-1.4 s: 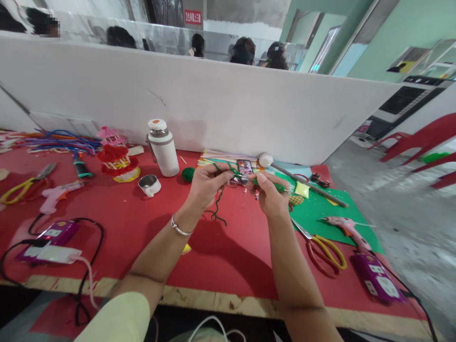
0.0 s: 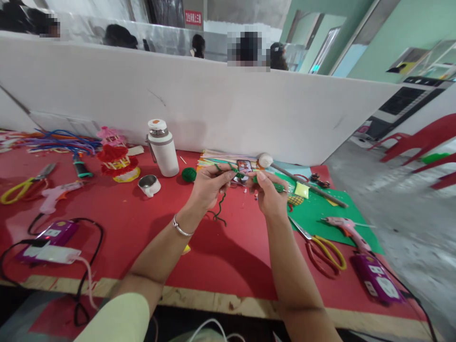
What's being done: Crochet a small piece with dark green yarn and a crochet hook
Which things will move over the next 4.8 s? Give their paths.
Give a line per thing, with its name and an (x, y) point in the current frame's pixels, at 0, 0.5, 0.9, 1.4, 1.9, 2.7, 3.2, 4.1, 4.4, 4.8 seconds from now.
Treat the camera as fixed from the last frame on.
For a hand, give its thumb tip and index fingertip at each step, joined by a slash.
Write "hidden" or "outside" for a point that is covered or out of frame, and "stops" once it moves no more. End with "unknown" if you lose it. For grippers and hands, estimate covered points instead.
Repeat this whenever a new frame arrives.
green-handled crochet hook: (271, 185) (257, 191) (262, 188) (266, 181) (264, 188) (265, 181) (266, 188) stops
small dark green crochet piece with yarn: (239, 177) (235, 176) (238, 178) (239, 177) (240, 180) (242, 182) (241, 183) (240, 183) (241, 186) (240, 189)
left hand: (240, 173)/(233, 171) (241, 174)/(236, 170) (245, 180)/(238, 172) (237, 173)/(236, 174) (242, 173)/(239, 170) (246, 181)/(240, 174) (242, 178)/(239, 167) (237, 186)/(232, 184) (236, 187)/(232, 186) (233, 189)/(232, 187)
right hand: (257, 173)/(250, 175) (241, 182)/(237, 175) (243, 179)/(239, 175) (252, 175)/(249, 170) (243, 181)/(243, 179) (253, 172)/(250, 175) (247, 177)/(243, 187) (255, 177)/(246, 181) (254, 179)/(245, 184) (250, 183)/(243, 187)

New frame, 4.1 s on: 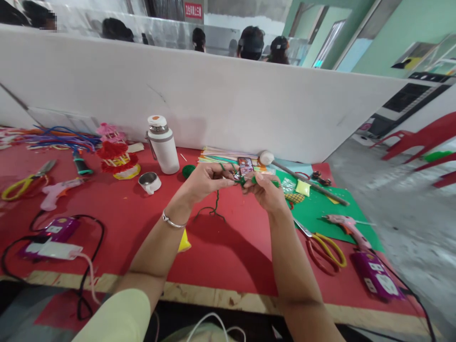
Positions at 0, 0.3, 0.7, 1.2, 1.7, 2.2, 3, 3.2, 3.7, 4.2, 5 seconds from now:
green-handled crochet hook: (266, 181) (268, 183) (268, 184) (270, 186) (271, 187) (267, 191) (259, 197) (268, 195) (252, 192) (262, 187) (258, 192)
small dark green crochet piece with yarn: (242, 181) (242, 183) (241, 187) (241, 188) (241, 189) (240, 183) (233, 180) (235, 183) (235, 174) (237, 174) (233, 176)
left hand: (238, 183)/(233, 181) (237, 184)/(233, 183) (235, 186)/(233, 184) (234, 185)/(237, 182) (234, 186)/(238, 180) (232, 181)/(232, 178) (229, 179)/(229, 174) (229, 185)/(230, 179) (236, 171)/(231, 166) (235, 175)/(234, 169) (231, 179)/(231, 172)
right hand: (256, 174)/(247, 179) (256, 176)/(246, 181) (252, 180)/(244, 185) (252, 183)/(244, 187) (252, 184)/(245, 188) (249, 180)/(245, 194) (243, 191)/(235, 188) (250, 190)/(241, 194) (238, 178)/(236, 182) (246, 178)/(238, 183) (240, 186)/(234, 184)

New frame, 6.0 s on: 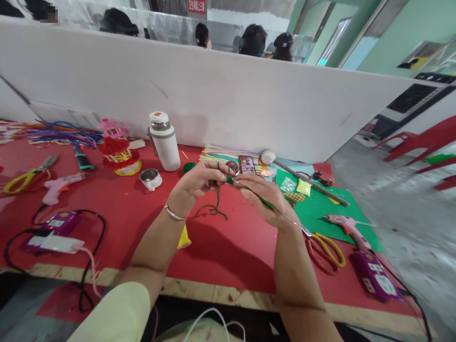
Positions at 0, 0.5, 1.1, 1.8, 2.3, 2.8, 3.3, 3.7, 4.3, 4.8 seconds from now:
green-handled crochet hook: (262, 199) (262, 197) (255, 199) (272, 225) (296, 235) (272, 230) (268, 234) (269, 234) (274, 237) (274, 239)
small dark green crochet piece with yarn: (230, 180) (233, 176) (241, 174) (249, 191) (250, 209) (254, 202) (251, 209) (245, 207) (243, 216) (242, 214)
left hand: (226, 180)/(228, 174) (230, 177)/(230, 170) (242, 178)/(238, 172) (248, 196)/(246, 189) (247, 207)/(248, 200) (255, 198)/(254, 197) (252, 201)/(251, 191) (248, 206)/(249, 199) (247, 211)/(246, 200) (247, 210)/(245, 202)
right hand: (245, 194)/(232, 185) (246, 192)/(234, 183) (244, 190)/(239, 180) (260, 215)/(251, 197) (270, 226)/(253, 219) (263, 209)/(254, 209) (257, 223)/(247, 213) (255, 226)/(244, 215) (254, 234)/(250, 212) (257, 223)/(253, 212)

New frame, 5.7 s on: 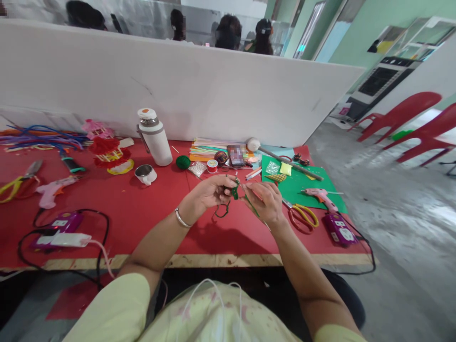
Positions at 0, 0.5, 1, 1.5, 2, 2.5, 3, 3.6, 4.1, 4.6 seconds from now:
green-handled crochet hook: (255, 209) (257, 209) (259, 209) (256, 205) (255, 200) (253, 197) (261, 183) (261, 184) (254, 184) (251, 185)
small dark green crochet piece with yarn: (235, 192) (233, 191) (231, 193) (232, 188) (233, 184) (232, 180) (238, 176) (238, 172) (239, 170) (234, 173)
left hand: (235, 186)/(234, 181) (233, 186)/(232, 181) (233, 189)/(231, 184) (235, 184)/(232, 181) (236, 179)/(230, 171) (234, 175)/(227, 170) (238, 172)/(239, 162) (229, 166)/(232, 166) (239, 171)/(227, 140) (233, 171)/(231, 147)
right hand: (242, 195)/(238, 188) (246, 195)/(239, 191) (248, 200)/(242, 196) (245, 195)/(243, 193) (244, 190)/(239, 187) (242, 187)/(241, 182) (251, 174)/(241, 174) (249, 171)/(240, 177) (243, 173)/(238, 176) (242, 187)/(234, 177)

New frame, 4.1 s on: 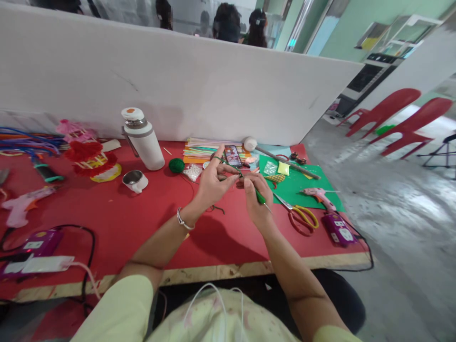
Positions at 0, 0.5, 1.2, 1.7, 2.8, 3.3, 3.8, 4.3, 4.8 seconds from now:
green-handled crochet hook: (257, 193) (255, 195) (259, 201) (261, 201) (251, 202) (253, 201) (262, 205) (269, 209) (273, 207)
small dark green crochet piece with yarn: (240, 178) (235, 181) (233, 181) (237, 182) (237, 180) (234, 188) (239, 199) stops
left hand: (240, 178)/(225, 144) (235, 180)/(230, 151) (232, 183)/(234, 157) (235, 180)/(234, 154) (237, 180)/(232, 153) (234, 188)/(239, 163) (236, 197)/(250, 175) stops
right hand: (246, 181)/(239, 184) (246, 198)/(235, 186) (247, 194)/(240, 192) (248, 193)/(241, 190) (241, 190)/(237, 183) (239, 199)/(235, 191) (246, 210)/(239, 196) (252, 210)/(245, 201) (257, 208)/(247, 202)

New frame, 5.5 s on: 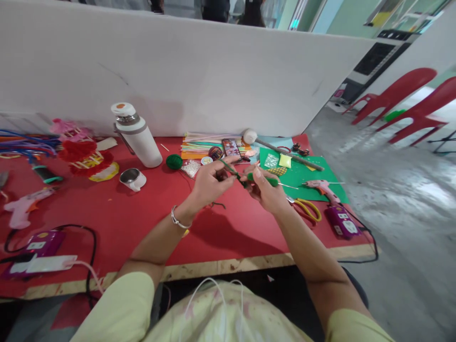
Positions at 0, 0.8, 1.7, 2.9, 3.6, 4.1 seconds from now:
green-handled crochet hook: (266, 180) (258, 188) (259, 179) (256, 178) (258, 182) (261, 187)
small dark green crochet piece with yarn: (240, 179) (241, 173) (239, 184) (242, 177) (240, 182) (239, 190)
left hand: (234, 177)/(239, 168) (239, 175)/(237, 158) (232, 186)/(240, 170) (239, 178)/(238, 157) (237, 178)/(238, 157) (234, 183)/(244, 162)
right hand: (254, 168)/(243, 178) (246, 175)/(240, 179) (250, 174)/(244, 187) (253, 168)/(243, 179) (256, 173)/(241, 181) (256, 188)/(241, 186)

